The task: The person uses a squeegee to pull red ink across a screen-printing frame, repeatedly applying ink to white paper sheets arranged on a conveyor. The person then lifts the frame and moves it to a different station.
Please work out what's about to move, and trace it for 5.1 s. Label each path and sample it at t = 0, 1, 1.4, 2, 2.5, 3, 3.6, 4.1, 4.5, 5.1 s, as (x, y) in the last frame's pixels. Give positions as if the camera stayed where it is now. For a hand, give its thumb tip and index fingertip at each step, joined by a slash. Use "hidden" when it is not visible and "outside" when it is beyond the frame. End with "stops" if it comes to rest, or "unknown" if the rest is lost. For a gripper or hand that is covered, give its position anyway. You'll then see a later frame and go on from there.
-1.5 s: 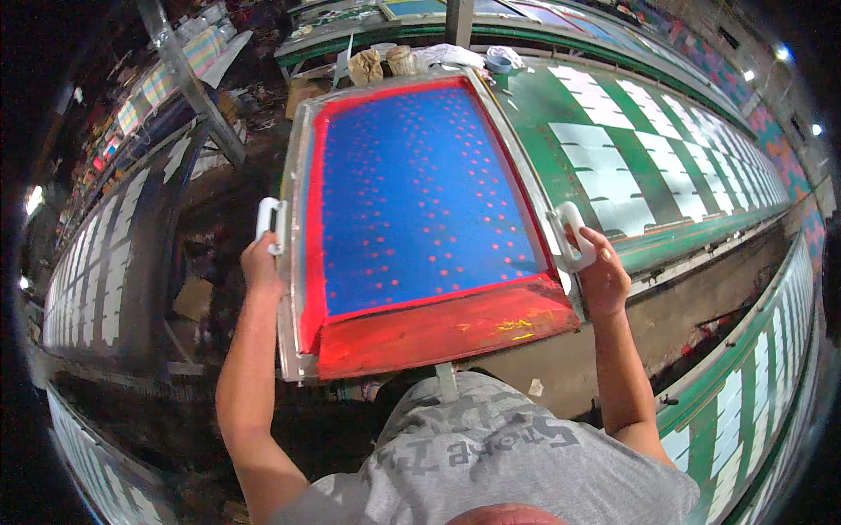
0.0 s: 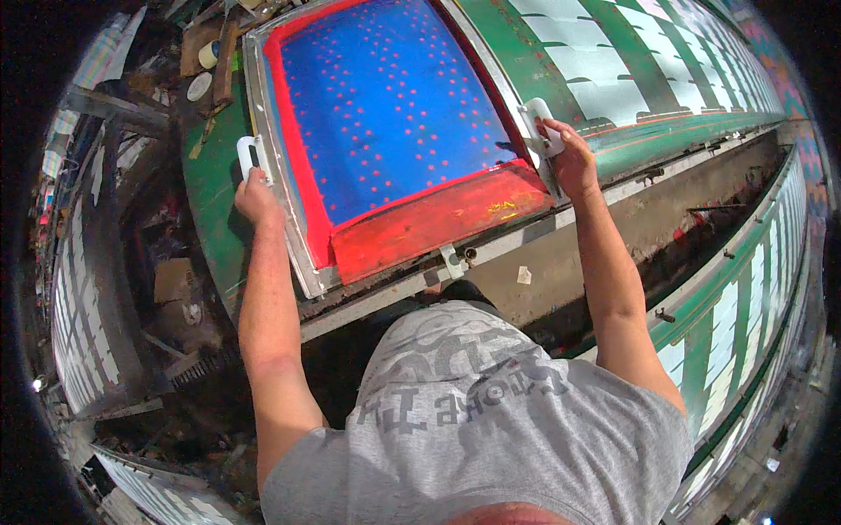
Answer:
red ink-stained squeegee: (444, 220) (444, 220) (446, 226) (446, 213) (462, 232) (438, 181) (350, 40) (348, 43) (344, 18) (367, 70)
left hand: (256, 168)/(263, 173) (262, 172)/(259, 181) (265, 146)/(256, 136) (276, 161)/(269, 133) (276, 166)/(273, 135) (267, 174)/(261, 142) (267, 184)/(260, 150) stops
right hand: (567, 132)/(545, 118) (503, 228)/(485, 197) (491, 227)/(467, 208) (463, 199)/(455, 197) (469, 241)/(451, 219) (433, 179)/(418, 166) (361, 35)/(353, 32) (359, 33)/(351, 32) (349, 11)/(344, 10) (383, 62)/(371, 64)

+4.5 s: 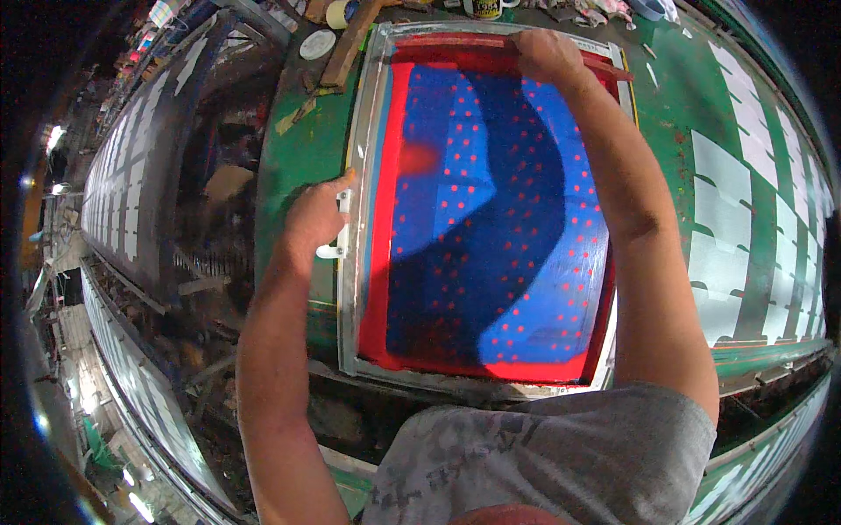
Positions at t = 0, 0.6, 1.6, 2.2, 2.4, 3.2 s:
metal screen-printing frame with blue mesh and white handles: (486, 203) (486, 203) (486, 203) (499, 204) (507, 218) (544, 228)
red ink-stained squeegee: (515, 55) (509, 153) (483, 374) (507, 390) stops
left hand: (345, 219)/(351, 174) (349, 208)/(354, 168) (350, 198)/(341, 192) (328, 204)/(321, 202) (326, 207)/(319, 207) (324, 206)/(326, 207)
right hand: (525, 53)/(520, 48) (531, 159)/(517, 149) (473, 388)/(482, 360) (592, 359)/(619, 339) (606, 337)/(627, 308) (655, 371)/(663, 344)

